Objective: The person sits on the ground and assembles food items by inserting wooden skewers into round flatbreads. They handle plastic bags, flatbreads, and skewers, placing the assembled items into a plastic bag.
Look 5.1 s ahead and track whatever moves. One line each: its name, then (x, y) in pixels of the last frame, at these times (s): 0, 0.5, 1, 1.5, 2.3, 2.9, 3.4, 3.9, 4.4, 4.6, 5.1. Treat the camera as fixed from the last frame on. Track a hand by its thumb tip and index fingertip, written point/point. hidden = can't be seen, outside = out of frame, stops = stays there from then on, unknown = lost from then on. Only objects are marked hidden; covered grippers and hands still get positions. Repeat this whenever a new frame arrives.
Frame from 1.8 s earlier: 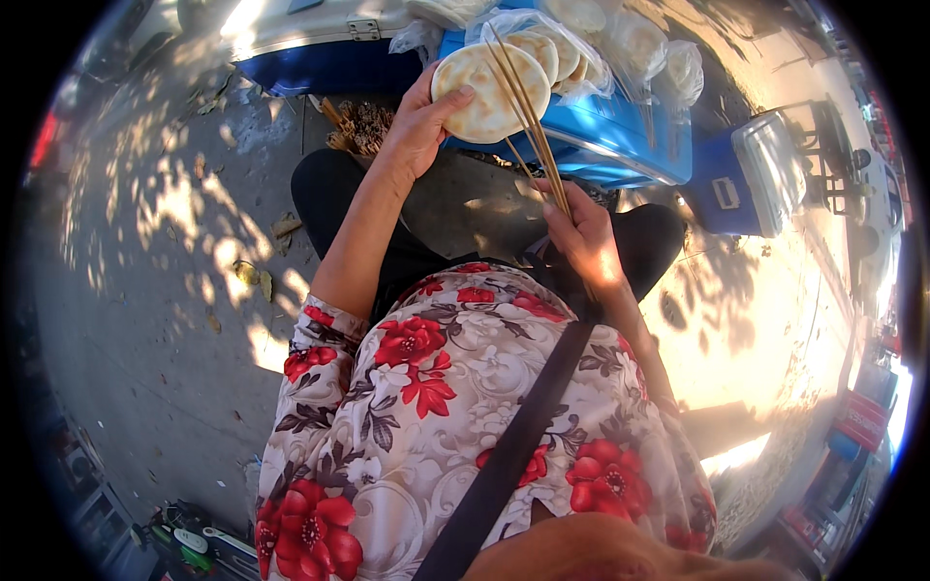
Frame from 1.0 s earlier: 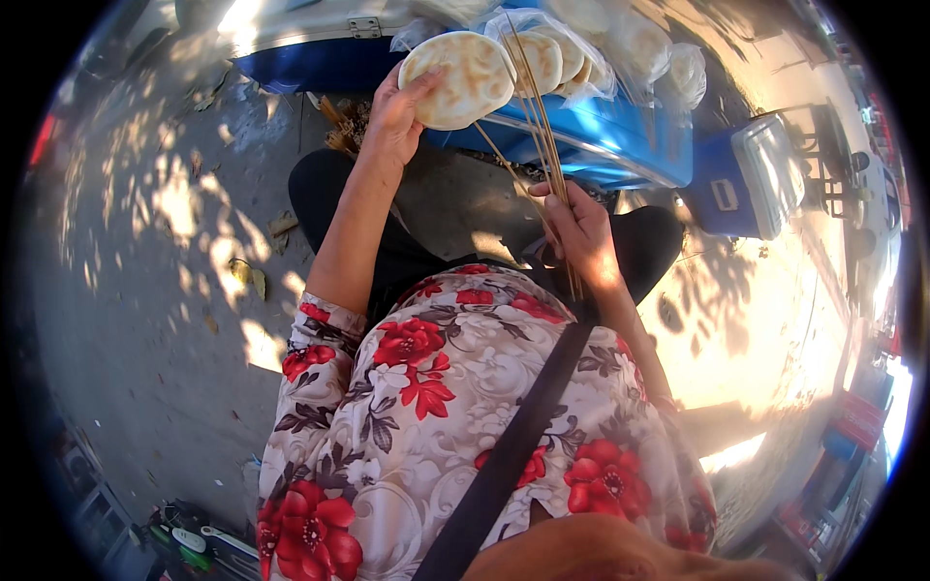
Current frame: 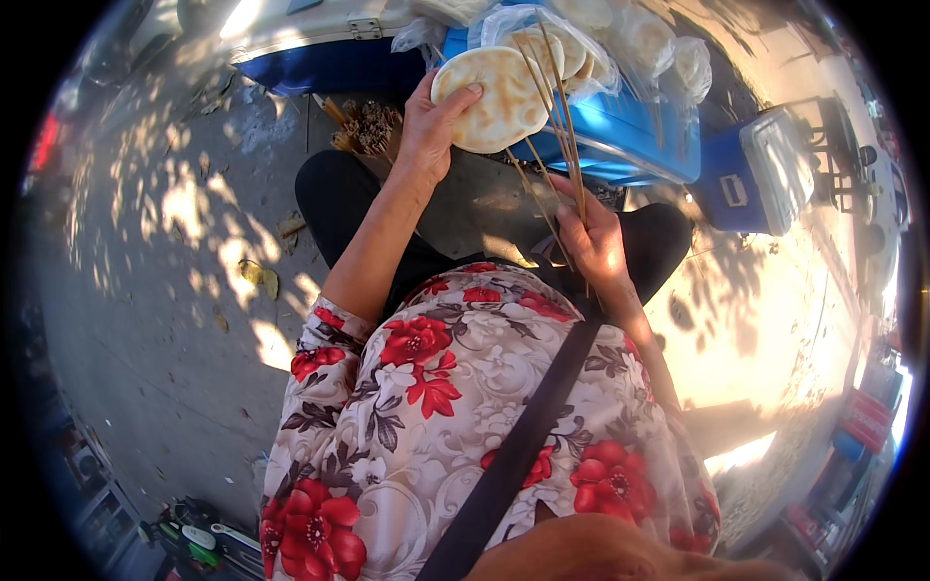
round flatbread: (491, 99) (522, 123) (595, 93) outside hidden hidden hidden hidden hidden hidden hidden
handful of wooden skewers: (568, 145) (568, 134) (636, 117) (619, 14) (694, 104) (616, 40) (626, 40) (602, 1) (597, 16) (598, 41) (656, 76)
plastic bag of skewered flatbreads: (584, 13) (584, 13) (584, 13) (584, 13) outside outside outside outside outside outside (577, 25)
left hand: (480, 88)/(468, 69) (516, 111)/(502, 91) (532, 104)/(533, 90) (509, 115)/(511, 100) outside (605, 86)/(612, 73) (597, 71)/(600, 56) (534, 31)/(544, 36) (554, 22)/(564, 46) (558, 44)/(551, 60) (553, 70)/(543, 96)
right hand: (562, 210)/(553, 183) (553, 186)/(550, 176) (631, 181)/(620, 176) (628, 40)/(631, 45) (676, 150)/(669, 161) (621, 71)/(621, 83) (610, 70)/(605, 92) (588, 50)/(588, 64) (586, 78)/(581, 84) (578, 100)/(571, 98) (614, 130)/(601, 121)

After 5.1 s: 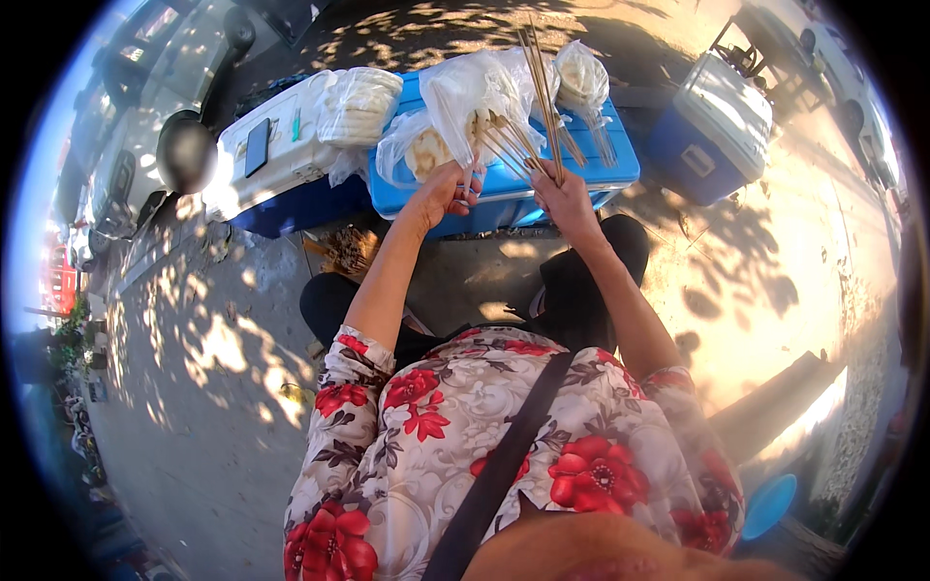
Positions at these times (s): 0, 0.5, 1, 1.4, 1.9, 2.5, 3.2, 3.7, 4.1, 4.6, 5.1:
handful of wooden skewers: (545, 109) (495, 167) (476, 183) (518, 49) (535, 34) (498, 48) (482, 37) (453, 145) (524, 161) (366, 295) (380, 186)
plastic bag of skewered flatbreads: (474, 99) (475, 115) (469, 129) (478, 129) (494, 149) (500, 165) (492, 168) (437, 143) (410, 160) (450, 154) (519, 236)
left hand: (469, 148)/(476, 171) (504, 168)/(513, 170) (503, 189)/(504, 179) (497, 201)/(497, 191) (485, 235)/(484, 212) (479, 253)/(473, 218) (463, 258)/(467, 230) (462, 227)/(460, 209) (432, 225)/(441, 217) (456, 240)/(455, 213) (424, 230)/(424, 216)
right hand: (532, 174)/(523, 171) (510, 214)/(511, 199) (521, 221)/(525, 206) (519, 86)/(525, 91) (524, 62)/(531, 60) (519, 83)/(515, 79) (502, 65)/(511, 59) (476, 200)/(493, 186) (517, 218)/(518, 218) (441, 271)/(441, 262) (455, 197)/(470, 198)

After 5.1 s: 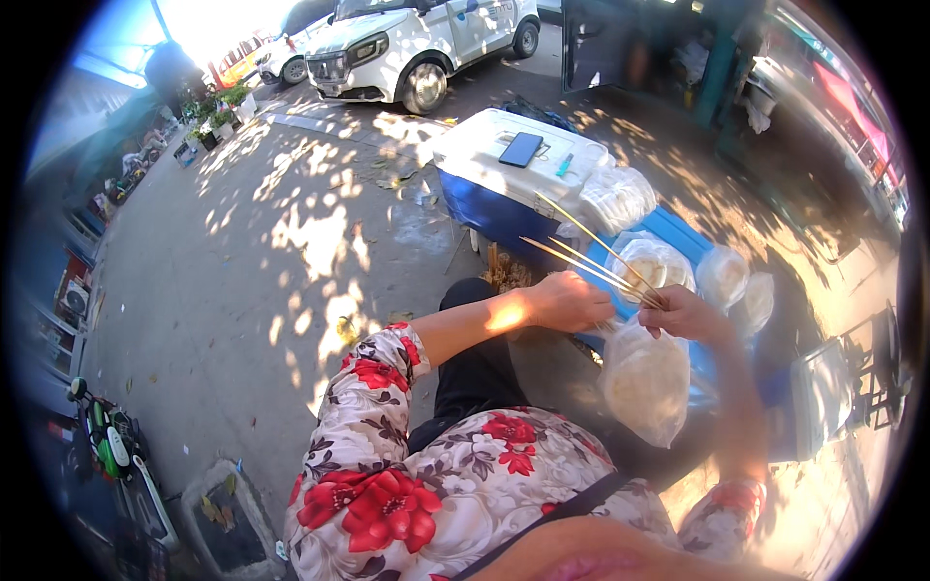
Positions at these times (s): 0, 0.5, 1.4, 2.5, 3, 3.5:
handful of wooden skewers: (603, 267) (704, 289) (656, 281) (603, 292) (646, 311) (707, 244)
plastic bag of skewered flatbreads: (645, 378) (638, 229) (653, 277) (654, 282) (631, 250) (714, 225)
left hand: (593, 320)/(601, 312) (598, 297)/(618, 314) (616, 333)/(611, 316) (610, 337)/(614, 329) (609, 317)/(610, 327) (707, 302)/(705, 295)
right hand: (642, 318)/(649, 327) (649, 327)/(638, 324) (622, 326)/(613, 330) (624, 336)/(625, 325) (625, 345)/(620, 339) (698, 279)/(703, 287)

